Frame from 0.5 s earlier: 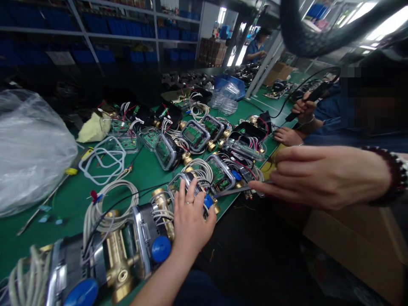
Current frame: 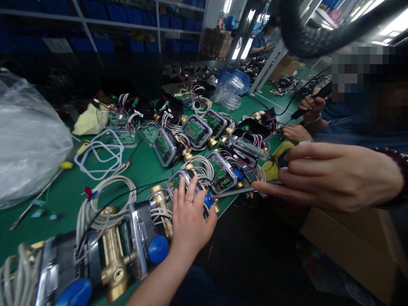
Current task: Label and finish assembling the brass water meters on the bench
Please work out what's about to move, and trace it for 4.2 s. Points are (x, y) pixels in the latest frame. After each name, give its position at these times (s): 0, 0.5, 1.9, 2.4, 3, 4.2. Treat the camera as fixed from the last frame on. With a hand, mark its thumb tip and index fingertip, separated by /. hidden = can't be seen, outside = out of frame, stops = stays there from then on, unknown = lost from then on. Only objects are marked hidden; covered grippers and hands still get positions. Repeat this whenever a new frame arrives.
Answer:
L-shaped metal hex key: hidden (234, 187) (241, 162) (220, 159) (260, 187) (245, 177)
left hand: (208, 205)/(207, 195) (208, 205)/(207, 195) (240, 182)/(233, 168) (228, 190)/(224, 177) (222, 193)/(217, 183) (220, 195)/(216, 185)

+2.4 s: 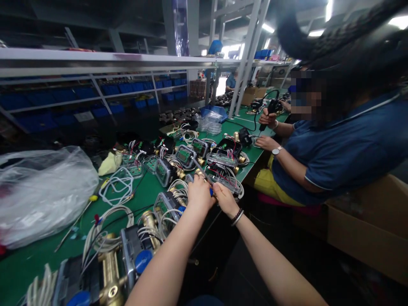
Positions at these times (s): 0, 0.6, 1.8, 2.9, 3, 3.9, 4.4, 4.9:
L-shaped metal hex key: (203, 172) (226, 183) (216, 179) (215, 184) (215, 181) (217, 184) (216, 180) (220, 179)
left hand: (213, 195)/(209, 185) (209, 198)/(203, 190) (208, 200)/(203, 192) (208, 199)/(202, 191) (208, 199)/(202, 191) (207, 199)/(199, 186) stops
right hand: (209, 184)/(209, 191) (243, 181)/(239, 179) (226, 167)/(229, 170) (235, 171)/(226, 177) (230, 171)/(227, 176) (239, 173)/(227, 177) (229, 167)/(225, 173) (229, 170)/(232, 175)

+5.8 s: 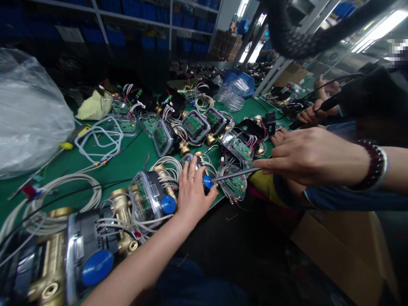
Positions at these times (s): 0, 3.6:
left hand: (210, 185)/(206, 169) outside

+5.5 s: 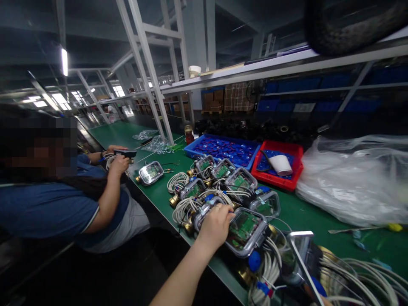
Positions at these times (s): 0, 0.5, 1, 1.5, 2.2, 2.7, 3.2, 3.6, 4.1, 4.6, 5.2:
L-shaped metal hex key: hidden (282, 184) (261, 180) (235, 174) (239, 177) (307, 209) (288, 248) (274, 276) (255, 247) (244, 249) (244, 245)
brass water meter with clear cover: (207, 214) (207, 214) (208, 218) (188, 203) (191, 197) stops
brass water meter with clear cover: (265, 205) (265, 205) (253, 202) (226, 195) (224, 189) (226, 186) stops
left hand: (230, 213)/(235, 215) (237, 220)/(239, 222) (235, 223)/(240, 221) (211, 205)/(215, 205) (215, 213)/(216, 216) (219, 228)/(219, 229) (239, 244)/(243, 241) (233, 243)/(237, 247) (233, 244)/(236, 248) (232, 241)/(234, 244) (231, 241)/(233, 244)

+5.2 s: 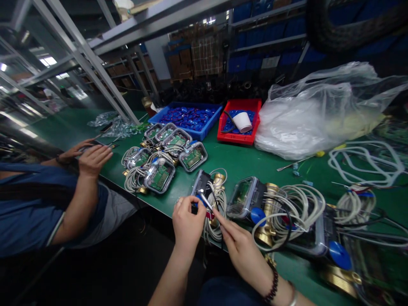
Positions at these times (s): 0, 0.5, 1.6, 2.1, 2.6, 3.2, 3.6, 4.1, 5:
L-shaped metal hex key: (207, 202) (204, 203) (276, 237) (300, 270) (308, 273) (292, 223) (279, 222) (280, 219) (284, 225)
small blue plastic seal: hidden hidden (207, 219) (246, 224) hidden hidden hidden hidden hidden
left hand: (196, 203)/(199, 205) (196, 203)/(198, 205) (201, 222)/(209, 219) (249, 224)/(244, 218) (256, 215)/(258, 210) (256, 213)/(258, 208) (256, 214)/(258, 207) (258, 215)/(262, 210) (259, 214)/(260, 211)
right hand: (224, 228)/(212, 209) (223, 229)/(210, 210) (307, 272)/(268, 244) outside/(288, 282) outside/(296, 285) (319, 259)/(280, 231) (296, 255)/(278, 226) (299, 255)/(281, 228) (303, 261)/(291, 233)

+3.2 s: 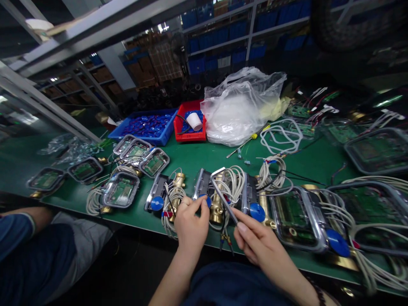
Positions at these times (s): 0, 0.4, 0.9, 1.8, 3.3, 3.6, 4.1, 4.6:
L-shaped metal hex key: (224, 201) (220, 203) (222, 201) (221, 205) (204, 203) (244, 205) (322, 220) (306, 218)
left hand: (202, 201)/(205, 196) (202, 203)/(205, 196) (202, 203)/(206, 197) (203, 202)/(206, 199) (184, 228)/(182, 217) (198, 217)/(202, 218) (256, 204)/(247, 209) (260, 209)/(259, 206)
right hand: (235, 223)/(221, 210) (230, 226)/(220, 207) (233, 225)/(225, 208) (234, 229)/(225, 210) (229, 231)/(213, 214) (265, 243)/(257, 221) (331, 264)/(321, 235) (326, 259)/(317, 231)

